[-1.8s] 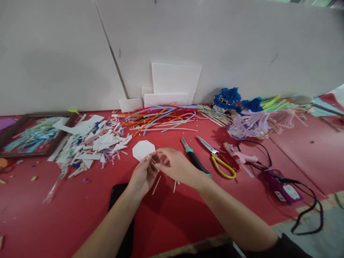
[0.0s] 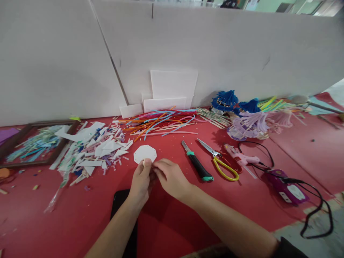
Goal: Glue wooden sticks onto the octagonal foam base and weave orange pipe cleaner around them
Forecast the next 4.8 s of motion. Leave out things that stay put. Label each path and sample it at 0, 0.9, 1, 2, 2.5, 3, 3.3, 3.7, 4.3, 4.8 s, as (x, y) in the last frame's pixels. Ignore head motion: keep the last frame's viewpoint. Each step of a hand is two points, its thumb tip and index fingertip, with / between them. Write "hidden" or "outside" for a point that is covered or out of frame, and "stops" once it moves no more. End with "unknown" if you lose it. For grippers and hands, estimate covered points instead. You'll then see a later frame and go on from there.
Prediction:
white octagonal foam base: (145, 154) (145, 154) (145, 154) hidden hidden hidden (96, 163) (93, 167) (96, 168) (102, 167)
bunch of short wooden sticks: (150, 166) (120, 162) (121, 155) hidden hidden hidden (97, 188) (94, 192) (98, 193) (104, 191)
black and teal utility knife: (197, 163) (218, 148) (205, 146) stops
left hand: (149, 156)/(149, 164) (135, 154)/(128, 163) (136, 154)/(128, 159) unknown
right hand: (157, 169)/(150, 168) (201, 154)/(201, 148) (191, 157)/(193, 149) (162, 143)/(165, 135) (175, 163)/(174, 168) (159, 163)/(167, 170) (182, 203)/(183, 199) (158, 187)/(150, 183) (171, 173)/(169, 168) (156, 155)/(162, 138)

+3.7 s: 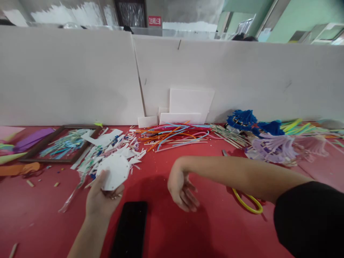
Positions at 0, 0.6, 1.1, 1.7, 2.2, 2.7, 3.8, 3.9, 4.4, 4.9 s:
white octagonal foam base: (113, 171) (115, 172) (120, 172) (116, 172) (120, 172) (129, 171) (199, 223) stops
bunch of short wooden sticks: (114, 196) (117, 198) (121, 197) (121, 195) (123, 196) (125, 195) (168, 180) (170, 179) (172, 169) (172, 169)
left hand: (112, 170)/(105, 175) (113, 170)/(111, 171) (116, 170)/(113, 173) (113, 170)/(110, 172) (117, 171)/(116, 171) (126, 170)/(124, 169) (171, 180)/(168, 182) (172, 181)/(170, 182) (176, 167)/(177, 154) (154, 136)/(157, 129)
right hand: (171, 204)/(162, 197) (183, 190)/(182, 184) (169, 167)/(175, 151) (156, 188)/(158, 191) (161, 184)/(156, 183) (155, 161)/(152, 157) (202, 188)/(200, 187) (203, 187)/(201, 185) (178, 147)/(169, 147) (154, 128)/(144, 128)

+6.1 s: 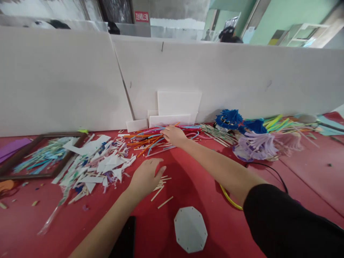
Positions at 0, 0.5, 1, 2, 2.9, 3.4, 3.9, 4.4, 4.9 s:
bunch of orange pipe cleaners: (153, 140) (134, 168) (135, 174) (142, 172) (142, 171) (140, 170) (138, 171) (133, 172) (138, 169)
left hand: (165, 167)/(165, 162) (141, 163)/(145, 159) (136, 163)/(132, 177) (147, 163)/(147, 172) (147, 164)/(148, 169) (143, 163)/(145, 171) (140, 162)/(141, 165) (138, 164)/(139, 168) (127, 161)/(140, 156)
right hand: (162, 137)/(162, 134) (147, 162)/(143, 162) (181, 130)/(173, 126) (165, 136)/(164, 131) (161, 134)/(161, 130) (164, 116)/(158, 115) (148, 165)/(145, 161) (155, 143)/(155, 139) (138, 147)/(137, 149)

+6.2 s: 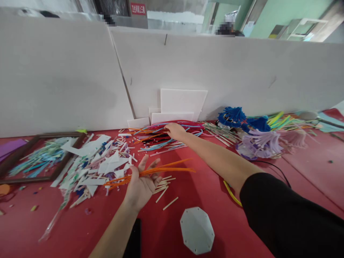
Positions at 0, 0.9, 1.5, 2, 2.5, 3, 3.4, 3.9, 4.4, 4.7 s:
bunch of orange pipe cleaners: (144, 173) (144, 173) (144, 172) (142, 173) (139, 177) (140, 176) (144, 179) stops
red pipe cleaner: hidden hidden hidden hidden hidden (164, 144) (168, 152) (163, 166) (144, 174) hidden
left hand: (135, 162)/(146, 155) (136, 164)/(147, 157) (136, 164)/(147, 158) (135, 161)/(145, 157) (138, 163)/(143, 164) (137, 164)/(142, 162) (141, 166)/(144, 162) (148, 165)/(149, 164) unknown
right hand: (164, 133)/(164, 129) (164, 131)/(164, 127) (161, 126)/(160, 126) (155, 135)/(151, 136) (151, 162)/(152, 163) (154, 144)/(157, 149) (144, 144)/(142, 153) (144, 158)/(144, 160) (142, 173)/(139, 177) (156, 131)/(158, 134)

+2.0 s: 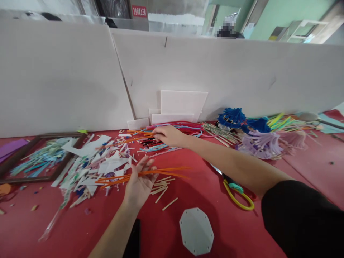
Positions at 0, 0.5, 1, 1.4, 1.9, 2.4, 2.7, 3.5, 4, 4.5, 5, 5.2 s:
bunch of orange pipe cleaners: (142, 173) (139, 178) (140, 177) (144, 179) (147, 181) (145, 181) (144, 181) (144, 180) (143, 180) (141, 179) (139, 180) (136, 181)
red pipe cleaner: hidden hidden (164, 145) (168, 152) (162, 166) (144, 174) hidden hidden hidden hidden hidden hidden
left hand: (135, 161)/(145, 157) (138, 164)/(143, 165) (136, 164)/(142, 162) (141, 167)/(144, 162) (148, 165)/(149, 164) unknown
right hand: (155, 136)/(151, 136) (151, 162)/(152, 163) (154, 145)/(157, 149) (143, 144)/(142, 153) (144, 159)/(143, 161) (141, 173)/(139, 177) (156, 131)/(158, 135) (166, 134)/(165, 130) (164, 123)/(164, 123) (154, 123)/(157, 117) (140, 162)/(145, 164) (150, 137)/(151, 136)

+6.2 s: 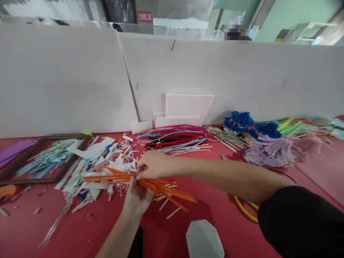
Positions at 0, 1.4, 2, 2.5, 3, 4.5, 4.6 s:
bunch of orange pipe cleaners: (142, 181) (143, 186) (143, 185) (142, 185) (145, 186) (182, 142) (184, 142)
left hand: (135, 168)/(140, 165) (139, 170)/(139, 173) (140, 170)/(140, 172) (142, 170)/(140, 172) (127, 180)/(141, 172) (199, 134)/(183, 125) (205, 138)/(184, 122)

